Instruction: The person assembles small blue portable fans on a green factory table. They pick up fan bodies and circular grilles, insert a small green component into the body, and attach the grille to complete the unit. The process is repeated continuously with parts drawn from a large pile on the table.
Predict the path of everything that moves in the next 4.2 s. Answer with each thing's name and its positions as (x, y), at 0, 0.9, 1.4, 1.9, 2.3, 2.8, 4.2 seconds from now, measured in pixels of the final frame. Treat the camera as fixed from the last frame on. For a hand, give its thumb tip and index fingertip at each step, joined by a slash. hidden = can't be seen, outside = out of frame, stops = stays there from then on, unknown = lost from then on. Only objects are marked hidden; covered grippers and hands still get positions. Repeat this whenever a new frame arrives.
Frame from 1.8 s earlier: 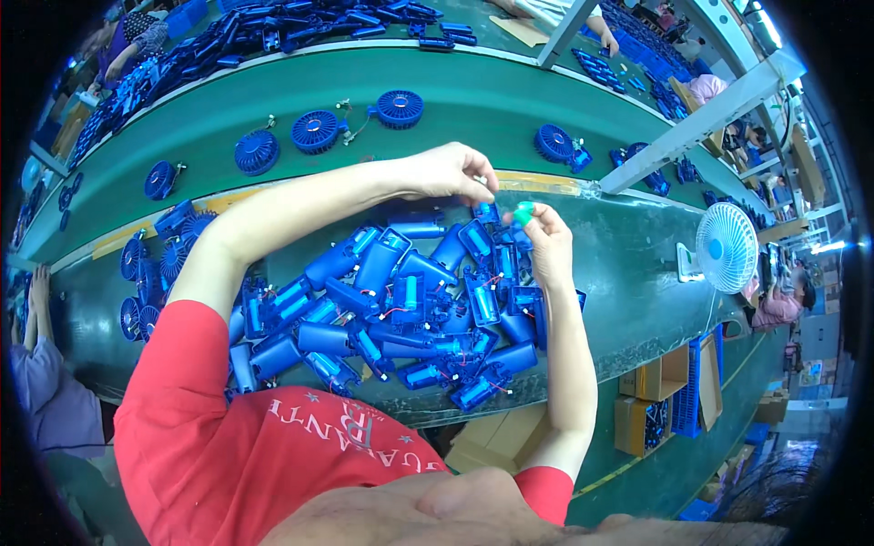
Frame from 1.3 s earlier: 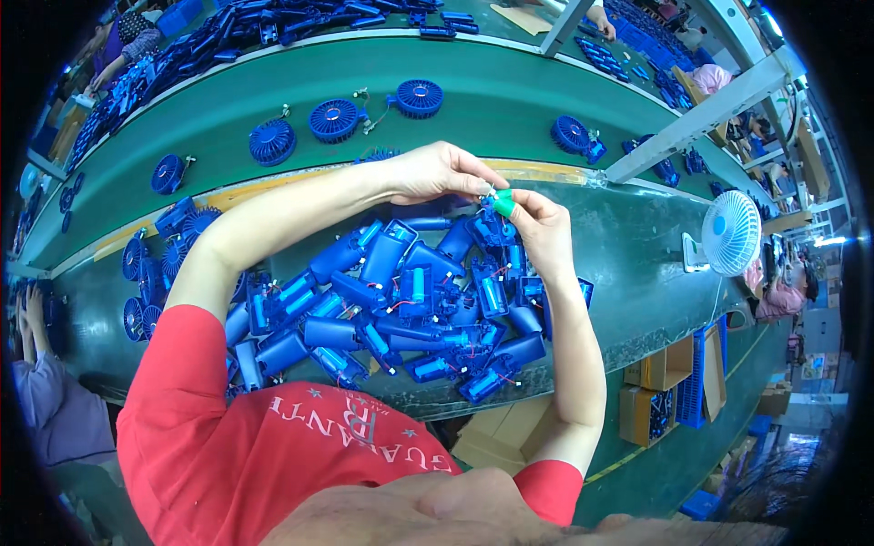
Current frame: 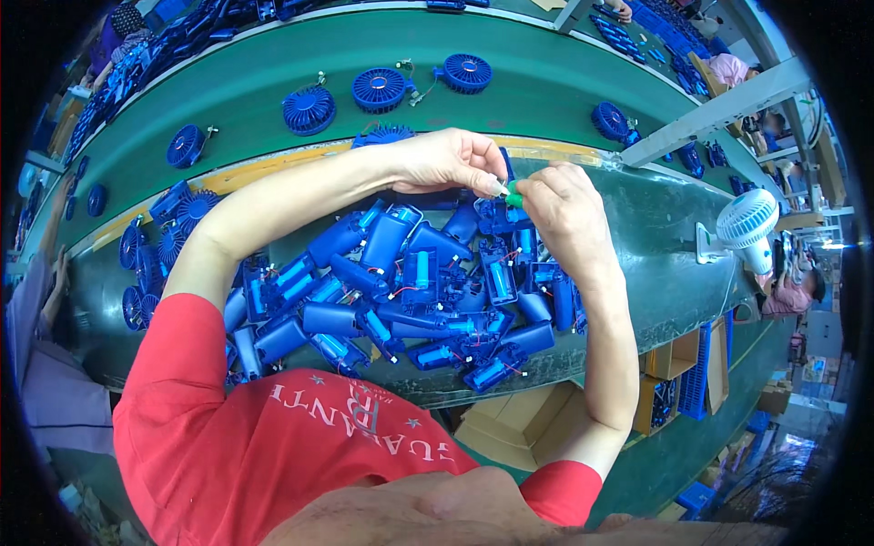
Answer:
round blue fan head: (503, 167) (534, 105) stops
blue fan handle with battery: (497, 216) (553, 124) (562, 125) stops
round blue fan head: (466, 72) (466, 72) (417, 80) (439, 92) (458, 103) (461, 74) (450, 105)
blue fan handle with battery: hidden (524, 239) (519, 234) (522, 226) (533, 229) (533, 229) (530, 202)
blue fan handle with battery: hidden hidden hidden hidden (576, 231) (546, 167) (558, 167)
left hand: (497, 187)/(504, 179) (449, 104)/(463, 103) (382, 99)/(382, 89) (457, 122)/(463, 113) (460, 134)/(465, 126) (419, 107)/(421, 97) (464, 144)/(478, 139)
right hand: (529, 201)/(525, 189) (598, 100)/(592, 100) (523, 249)/(531, 243) (557, 215)/(557, 209) (574, 199)/(566, 193) (568, 154)/(568, 147) (543, 179)/(535, 172)

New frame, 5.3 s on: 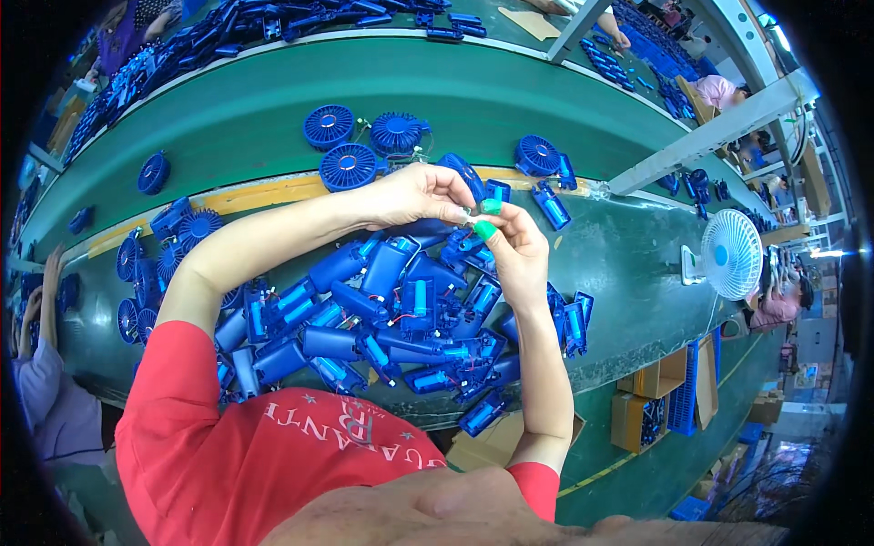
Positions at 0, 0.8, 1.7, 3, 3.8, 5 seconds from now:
round blue fan head: (462, 176) (465, 187) (479, 208) (599, 151) stops
blue fan handle with battery: (471, 246) (470, 250) (476, 257) (517, 156) stops
blue fan handle with battery: (550, 205) (550, 205) (550, 205) (547, 207) (547, 200) (515, 269)
round blue fan head: (396, 132) (396, 132) (396, 132) hidden hidden (457, 245)
left hand: (463, 216)/(471, 206) (469, 216)/(477, 214) (474, 221)/(480, 220) (444, 164)/(434, 154) (464, 170)/(470, 150) (493, 226)/(497, 211)
right hand: (483, 226)/(485, 205) (497, 239)/(499, 216) (500, 233)/(508, 215) (552, 188)/(557, 191) (547, 169)/(543, 157) (514, 229)/(499, 225)

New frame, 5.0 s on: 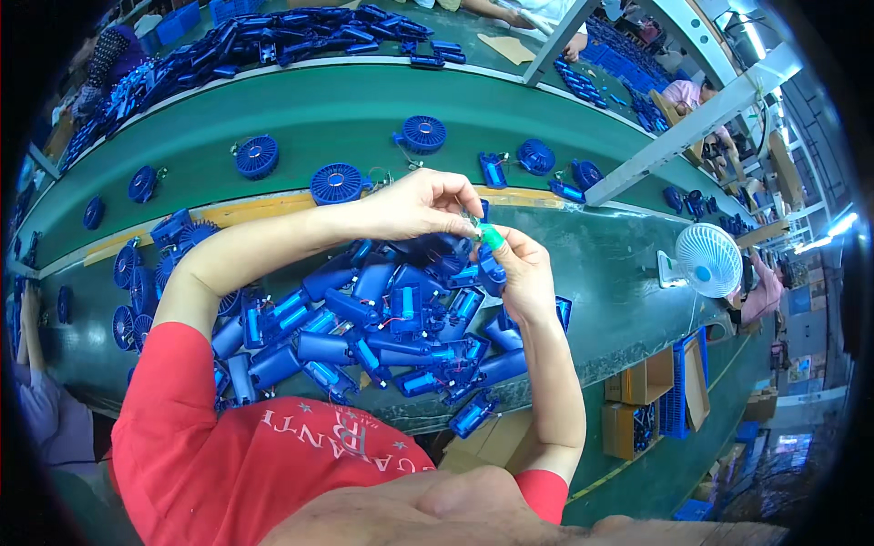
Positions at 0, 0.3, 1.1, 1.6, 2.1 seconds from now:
round blue fan head: (440, 248) (443, 253) (456, 256) (450, 255) (447, 249)
right hand: (491, 234)/(478, 233) (488, 236)/(476, 228) (492, 249)/(481, 258) (496, 246)/(483, 254) (489, 239)/(484, 248)

